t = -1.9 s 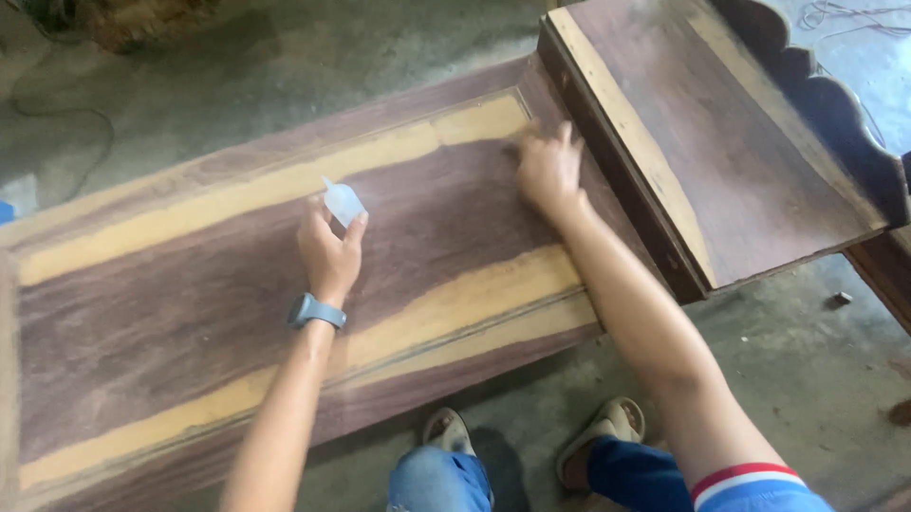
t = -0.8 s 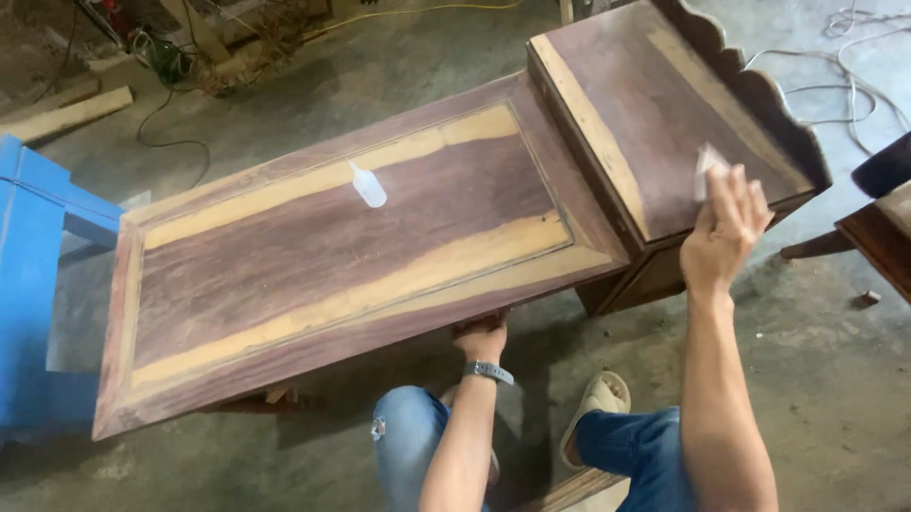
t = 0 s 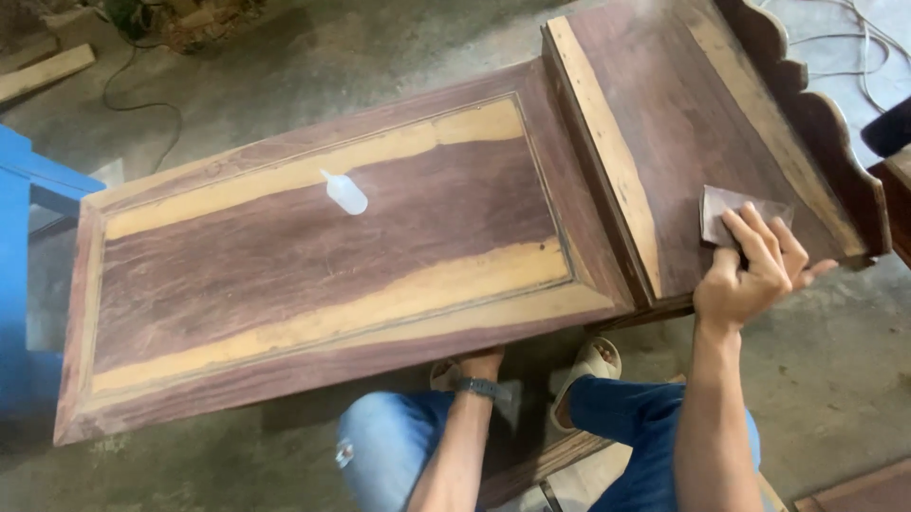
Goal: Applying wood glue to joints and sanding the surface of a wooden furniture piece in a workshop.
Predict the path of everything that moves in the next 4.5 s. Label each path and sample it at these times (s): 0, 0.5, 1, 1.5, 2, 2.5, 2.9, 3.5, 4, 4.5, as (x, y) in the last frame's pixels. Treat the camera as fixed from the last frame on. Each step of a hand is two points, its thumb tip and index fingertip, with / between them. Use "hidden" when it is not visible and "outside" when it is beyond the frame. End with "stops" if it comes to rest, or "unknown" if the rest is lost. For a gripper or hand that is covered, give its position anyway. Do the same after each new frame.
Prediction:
small translucent glue bottle: (346, 193) (346, 193) (346, 193) (424, 161) (470, 120) (462, 96) (459, 92) (461, 91) (458, 91) (387, 154)
brown sandpaper sheet: (740, 220) (740, 221) (789, 183) (787, 199) (794, 200) (782, 200) (780, 202) (773, 200) (774, 201) (554, 239)
left hand: (487, 333)/(510, 324) (491, 389)/(515, 387) (364, 212)/(300, 191) (443, 173)/(422, 163) (463, 135)/(468, 104) (436, 110)/(466, 79) (441, 97)/(465, 76) (443, 91)/(466, 76) (437, 99)/(461, 75) (408, 164)/(385, 153)
right hand: (727, 247)/(723, 218) (723, 247)/(718, 221) (814, 182)/(814, 192) (777, 203)/(814, 181) (791, 206)/(840, 161) (791, 200)/(824, 164) (786, 201)/(819, 167) (778, 199)/(809, 166) (781, 199)/(812, 166) (561, 269)/(524, 223)

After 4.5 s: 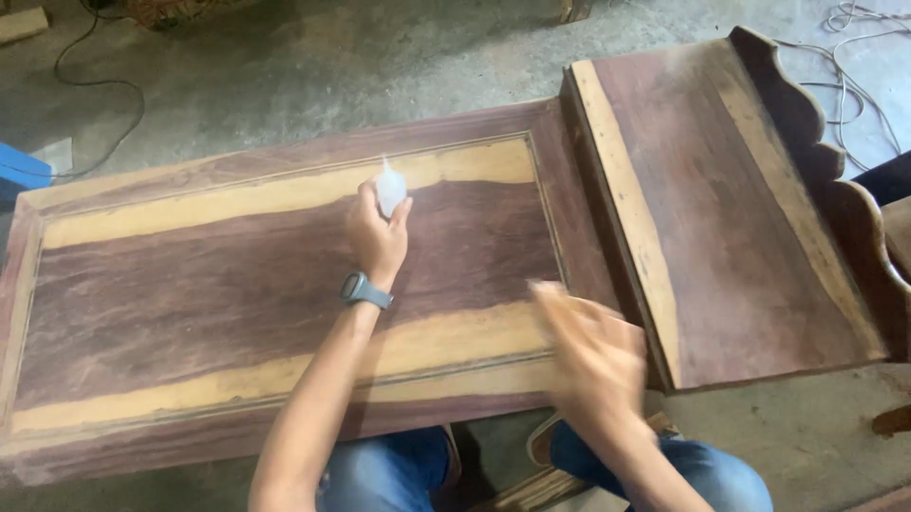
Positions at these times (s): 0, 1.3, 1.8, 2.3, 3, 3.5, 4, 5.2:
small translucent glue bottle: (389, 191) (364, 204) (368, 203) (372, 200) (382, 200) (485, 122) (503, 106) (517, 96)
brown sandpaper sheet: (572, 313) (541, 142) (531, 151) (519, 181) (504, 227) stops
left hand: (408, 200)/(384, 185) (389, 212)/(357, 197) (391, 215)/(358, 195) (392, 213)/(362, 192) (401, 212)/(383, 187) (468, 143)/(483, 115) (483, 116)/(501, 98) (506, 91)/(514, 80)
right hand: (577, 344)/(542, 294) (543, 155)/(533, 135) (525, 164)/(527, 149) (520, 194)/(522, 169) (509, 253)/(501, 209) (505, 248)/(505, 201) stops

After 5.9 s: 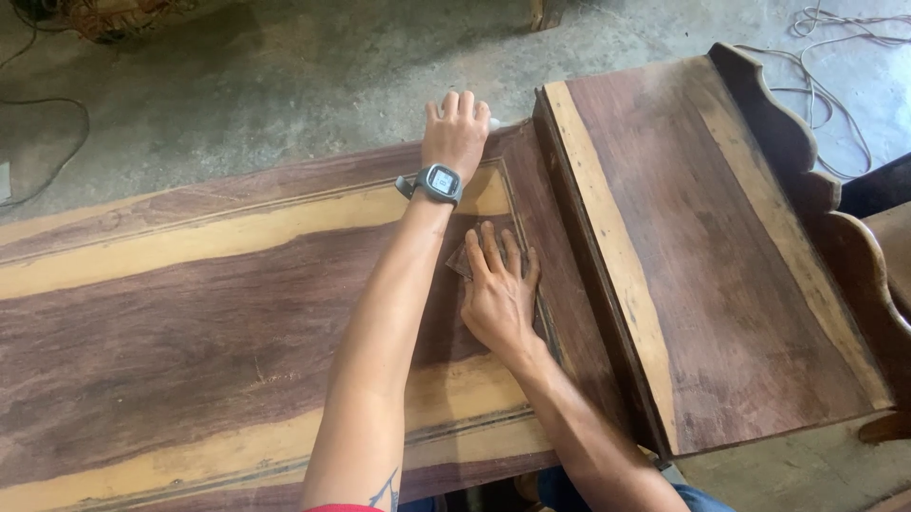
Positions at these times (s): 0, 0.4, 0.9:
left hand: (480, 118)/(477, 107) (469, 131)/(474, 117) (464, 136)/(467, 127)

